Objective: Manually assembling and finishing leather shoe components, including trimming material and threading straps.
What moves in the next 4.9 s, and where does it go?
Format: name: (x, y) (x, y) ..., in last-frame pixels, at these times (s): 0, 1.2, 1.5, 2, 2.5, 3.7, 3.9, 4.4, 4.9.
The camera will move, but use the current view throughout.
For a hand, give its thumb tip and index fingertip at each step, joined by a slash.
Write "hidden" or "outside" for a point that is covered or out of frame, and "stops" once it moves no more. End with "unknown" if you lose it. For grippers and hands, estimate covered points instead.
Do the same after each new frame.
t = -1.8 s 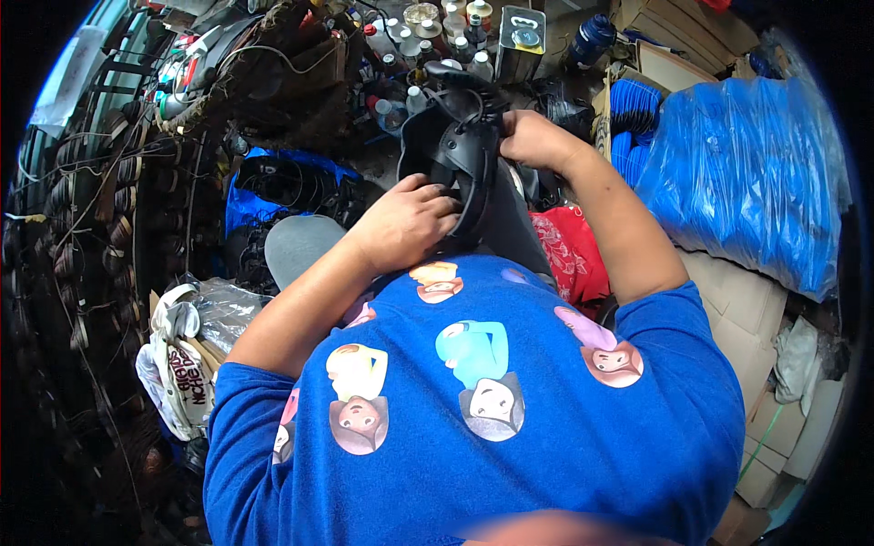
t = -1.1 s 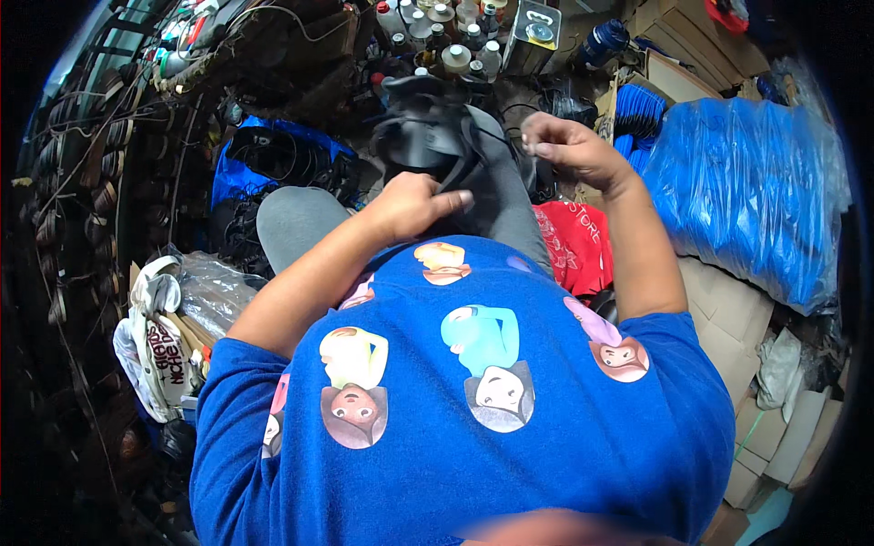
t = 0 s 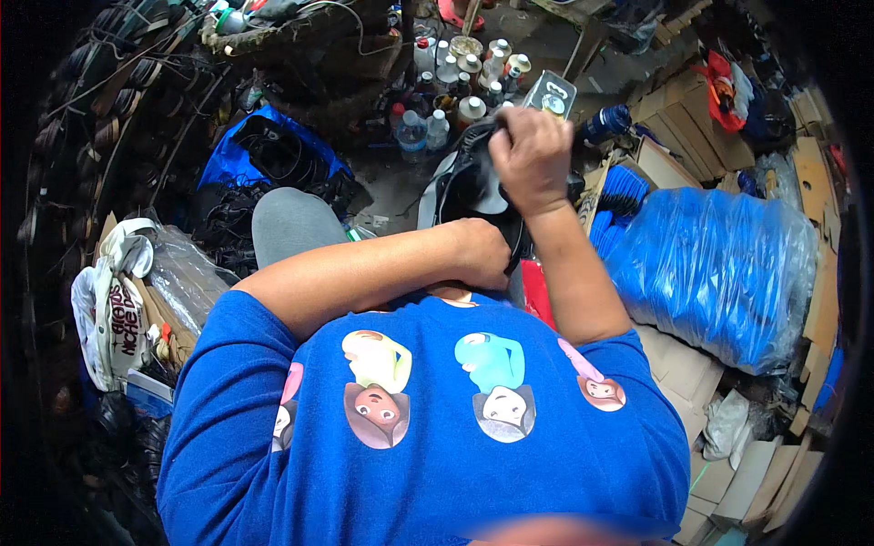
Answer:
black leather shoe upper with lace: (478, 191) (486, 195) (493, 207) (489, 200) (499, 200) (493, 202) (492, 206) (494, 207) (497, 200)
left hand: (501, 284)/(479, 266) (484, 154)/(484, 142) (368, 97)/(375, 98) (439, 164)/(455, 192) (467, 97)/(479, 104) (564, 113)/(591, 58) (508, 140)/(550, 85) (557, 105)/(562, 84) outside
right hand: (499, 130)/(503, 115) (513, 166)/(542, 147) (537, 176)/(534, 166) (544, 184)/(525, 205) (523, 150)/(539, 157) (540, 106)/(517, 91) (553, 121)/(525, 104) (529, 130)/(514, 117) (545, 105)/(535, 87)

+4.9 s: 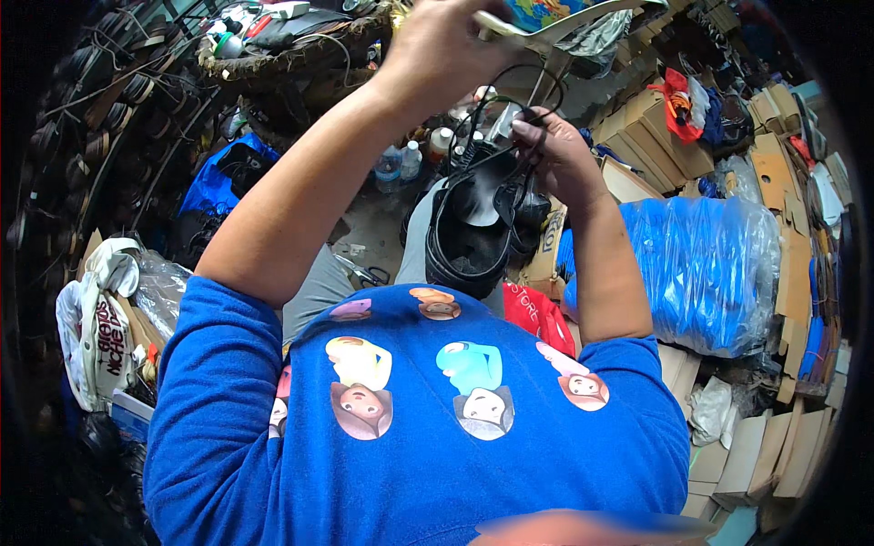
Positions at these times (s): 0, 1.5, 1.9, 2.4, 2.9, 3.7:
left hand: (513, 37)/(512, 13) (538, 68)/(526, 68) (560, 126)/(585, 105) (509, 156)/(522, 152) (501, 123)/(480, 124) (445, 168)/(447, 161)
right hand: (513, 134)/(504, 118) (538, 155)/(531, 143) (496, 170)/(479, 165) (512, 159)/(509, 149) (538, 161)/(544, 157) (547, 254)/(547, 254)

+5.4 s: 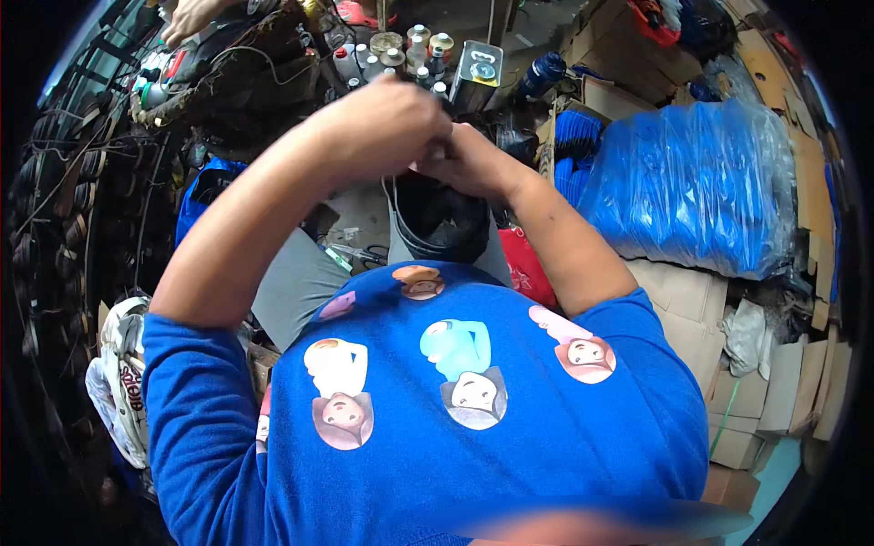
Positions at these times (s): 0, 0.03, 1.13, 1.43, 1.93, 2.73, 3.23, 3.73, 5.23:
black leather shoe upper with lace: (440, 205) (440, 205) (446, 186) (448, 191) (446, 191) (446, 188) (451, 188) (451, 183) (363, 219)
left hand: (424, 151)/(430, 137) (429, 140)/(435, 126) (432, 140)/(447, 108) (429, 134)/(443, 117) (433, 112)/(438, 121) (443, 116)/(445, 124) (438, 109)/(443, 118) (437, 114)/(431, 99) (352, 223)/(348, 221)
right hand: (422, 150)/(416, 142) (415, 156)/(411, 151) (448, 108)/(463, 109) (457, 140)/(464, 129) (440, 146)/(453, 129) (447, 148)/(466, 138) (457, 134)/(473, 132) (473, 175)/(488, 177) (466, 107)/(465, 107)

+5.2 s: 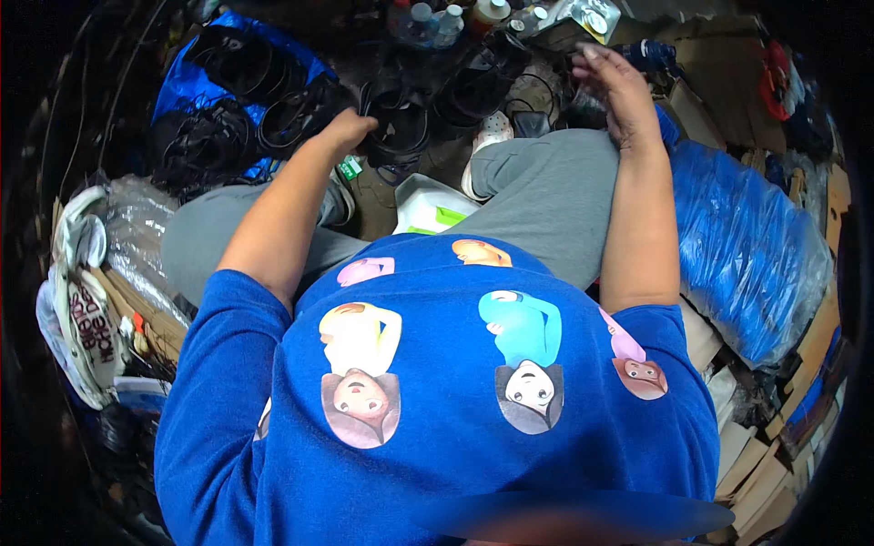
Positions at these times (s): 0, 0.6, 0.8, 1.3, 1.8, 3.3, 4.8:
black leather shoe upper with lace: hidden hidden hidden hidden hidden (501, 377) (690, 194)
red printed bag: (581, 253) (581, 253) (572, 257) (572, 278) (568, 245) stops
left hand: (379, 122)/(373, 118) (225, 148)/(219, 140) (181, 167)/(173, 163) unknown
right hand: (584, 54)/(575, 51) (586, 193)/(589, 191) (571, 256)/(584, 233) (619, 302)/(624, 287) (606, 378)/(607, 376) (523, 394)/(520, 392) (724, 290)/(710, 211)

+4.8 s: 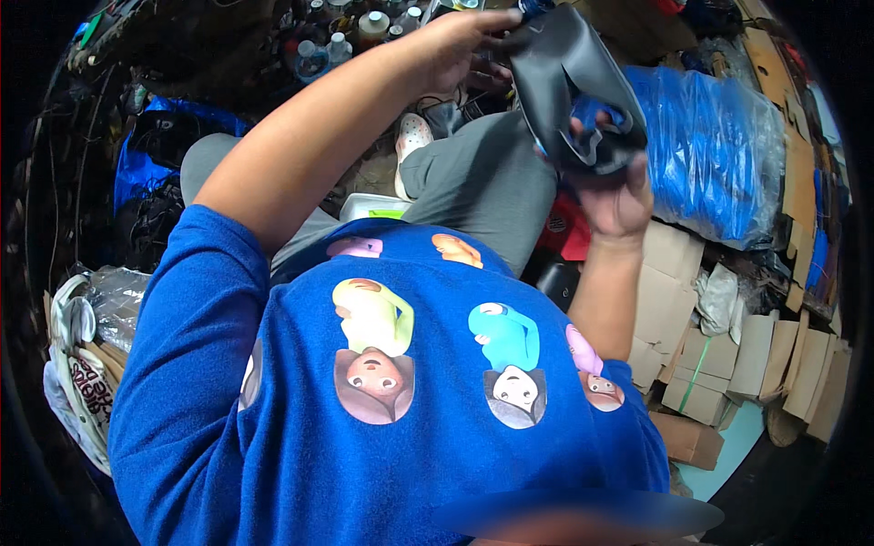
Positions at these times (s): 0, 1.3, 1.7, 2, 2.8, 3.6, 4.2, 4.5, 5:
black leather shoe upper with lace: (576, 93) (213, 196) (272, 113) (427, 65) (477, 87) (418, 97) (416, 103) (417, 95) (422, 99)
flat black leather shoe upper: hidden (440, 135) (441, 135) (522, 98) hidden hidden hidden hidden hidden
left hand: (519, 22)/(521, 38) (161, 206)/(197, 197) (213, 112)/(249, 105) (389, 54)/(415, 60) (438, 71)/(423, 57) (425, 187)/(425, 147) (414, 193)/(420, 160) (463, 194)/(403, 186) (473, 187)/(438, 163)
right hand: (650, 160)/(605, 100) (449, 159)/(451, 165) (450, 163)/(458, 155) (546, 101)/(535, 99) (443, 157)/(467, 127) (529, 125)/(526, 110) (458, 87)/(443, 79) (468, 80)/(456, 69) (508, 101)/(518, 82)

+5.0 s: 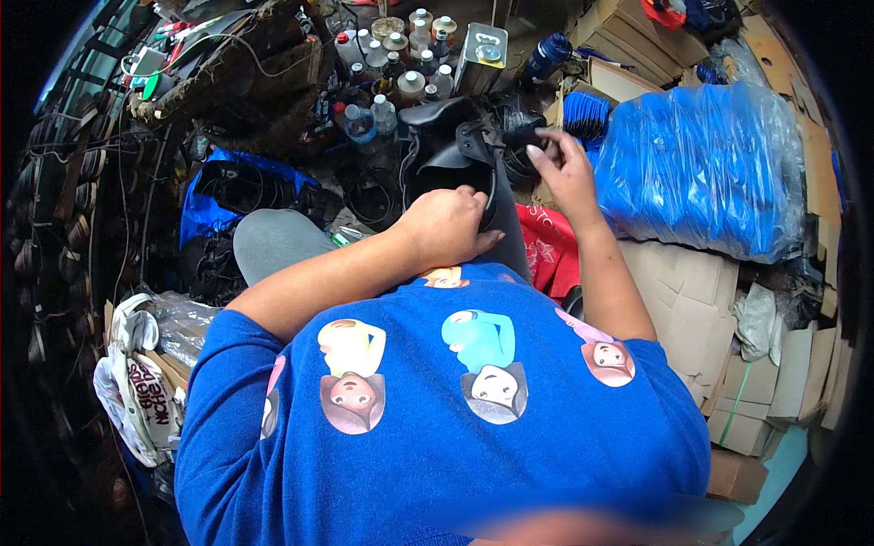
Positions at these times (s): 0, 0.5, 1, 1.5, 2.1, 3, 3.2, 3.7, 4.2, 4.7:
black leather shoe upper with lace: (451, 157) (459, 166) (459, 158) (492, 163) (487, 170) (489, 164) (479, 161) (480, 165) (489, 164) (489, 163)
left hand: (499, 233)/(470, 214) (508, 251)/(489, 219) (505, 247)/(485, 213) (472, 184)/(466, 155) (440, 152)/(446, 141) (428, 129)/(436, 123) (411, 120)/(426, 108) (334, 61)/(339, 67) (440, 139)/(454, 94) (416, 81)/(405, 72)
right hand: (526, 151)/(535, 131) (430, 112)/(431, 93) (503, 132)/(489, 156) (535, 106)/(535, 103) (525, 109)/(524, 96) (524, 128)/(514, 82) (519, 128)/(502, 83) (525, 127)/(504, 91) (527, 103)/(529, 74) (508, 83)/(507, 39)

